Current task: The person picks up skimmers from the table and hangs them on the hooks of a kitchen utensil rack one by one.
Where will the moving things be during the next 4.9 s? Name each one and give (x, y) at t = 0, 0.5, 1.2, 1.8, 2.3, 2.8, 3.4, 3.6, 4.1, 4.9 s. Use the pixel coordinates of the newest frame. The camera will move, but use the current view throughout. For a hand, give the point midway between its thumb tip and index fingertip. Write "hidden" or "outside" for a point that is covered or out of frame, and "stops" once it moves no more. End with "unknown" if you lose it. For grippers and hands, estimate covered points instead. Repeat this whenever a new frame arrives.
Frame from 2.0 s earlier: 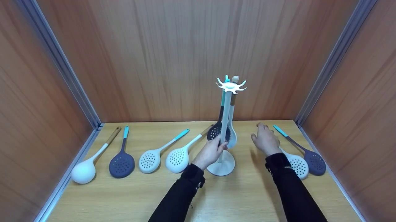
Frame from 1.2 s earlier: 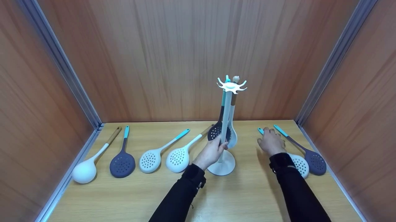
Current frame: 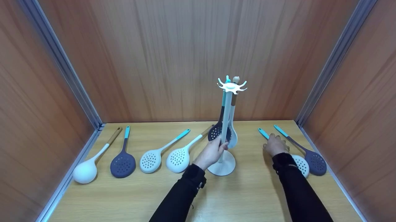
white skimmer with turquoise handle: (283, 152) (283, 152) (283, 152) (283, 152) (278, 151) (275, 149) (271, 146) (270, 144) (269, 142) (266, 137)
right hand: (266, 140) (266, 142) (265, 142) (265, 142) (264, 142) (261, 140) (259, 138) (259, 137) (258, 135) (257, 131)

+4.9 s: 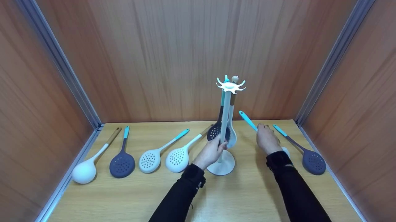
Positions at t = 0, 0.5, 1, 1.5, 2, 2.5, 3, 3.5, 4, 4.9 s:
white skimmer with turquoise handle: (265, 137) (263, 134) (261, 131) (261, 129) (260, 126) (260, 124) (260, 122) (260, 120) (260, 116) (259, 112)
right hand: (256, 130) (256, 129) (255, 126) (255, 122) (254, 119) (255, 116) (255, 114) (255, 112) (255, 109) (255, 105)

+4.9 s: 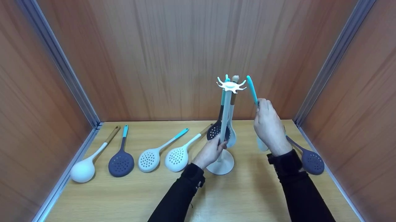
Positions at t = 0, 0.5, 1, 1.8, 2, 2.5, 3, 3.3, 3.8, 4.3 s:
white skimmer with turquoise handle: (259, 112) (259, 112) (258, 113) (254, 117) (253, 118) (250, 117) (246, 117) (244, 117) stops
right hand: (255, 105) (254, 105) (253, 106) (248, 109) (247, 110) (245, 111) (242, 113) stops

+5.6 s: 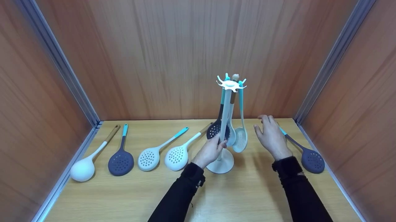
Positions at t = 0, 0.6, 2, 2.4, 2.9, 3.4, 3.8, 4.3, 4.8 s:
right hand: (254, 122) (259, 126) (270, 134) (273, 136) (276, 139) (278, 140) (279, 141) stops

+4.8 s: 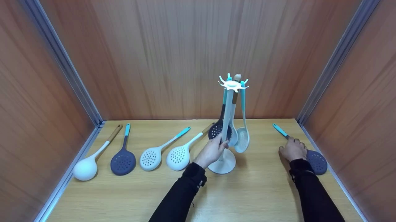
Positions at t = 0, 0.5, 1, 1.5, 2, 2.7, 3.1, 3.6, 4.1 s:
dark gray skimmer with turquoise handle: (301, 147) (299, 148) (298, 149) (296, 150) (294, 151) (293, 148) (290, 145) (285, 140) (280, 135)
right hand: (283, 143) (283, 144) (284, 144) (285, 144) (285, 143) (282, 142) (280, 138) (276, 134) (273, 131)

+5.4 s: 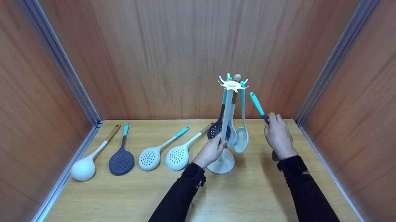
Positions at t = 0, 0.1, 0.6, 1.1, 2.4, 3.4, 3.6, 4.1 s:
dark gray skimmer with turquoise handle: (270, 125) (269, 125) (267, 122) (265, 119) (264, 118) (260, 121) (259, 123) (255, 125)
right hand: (264, 121) (264, 120) (262, 118) (261, 117) (260, 116) (256, 120) (255, 120) (251, 122)

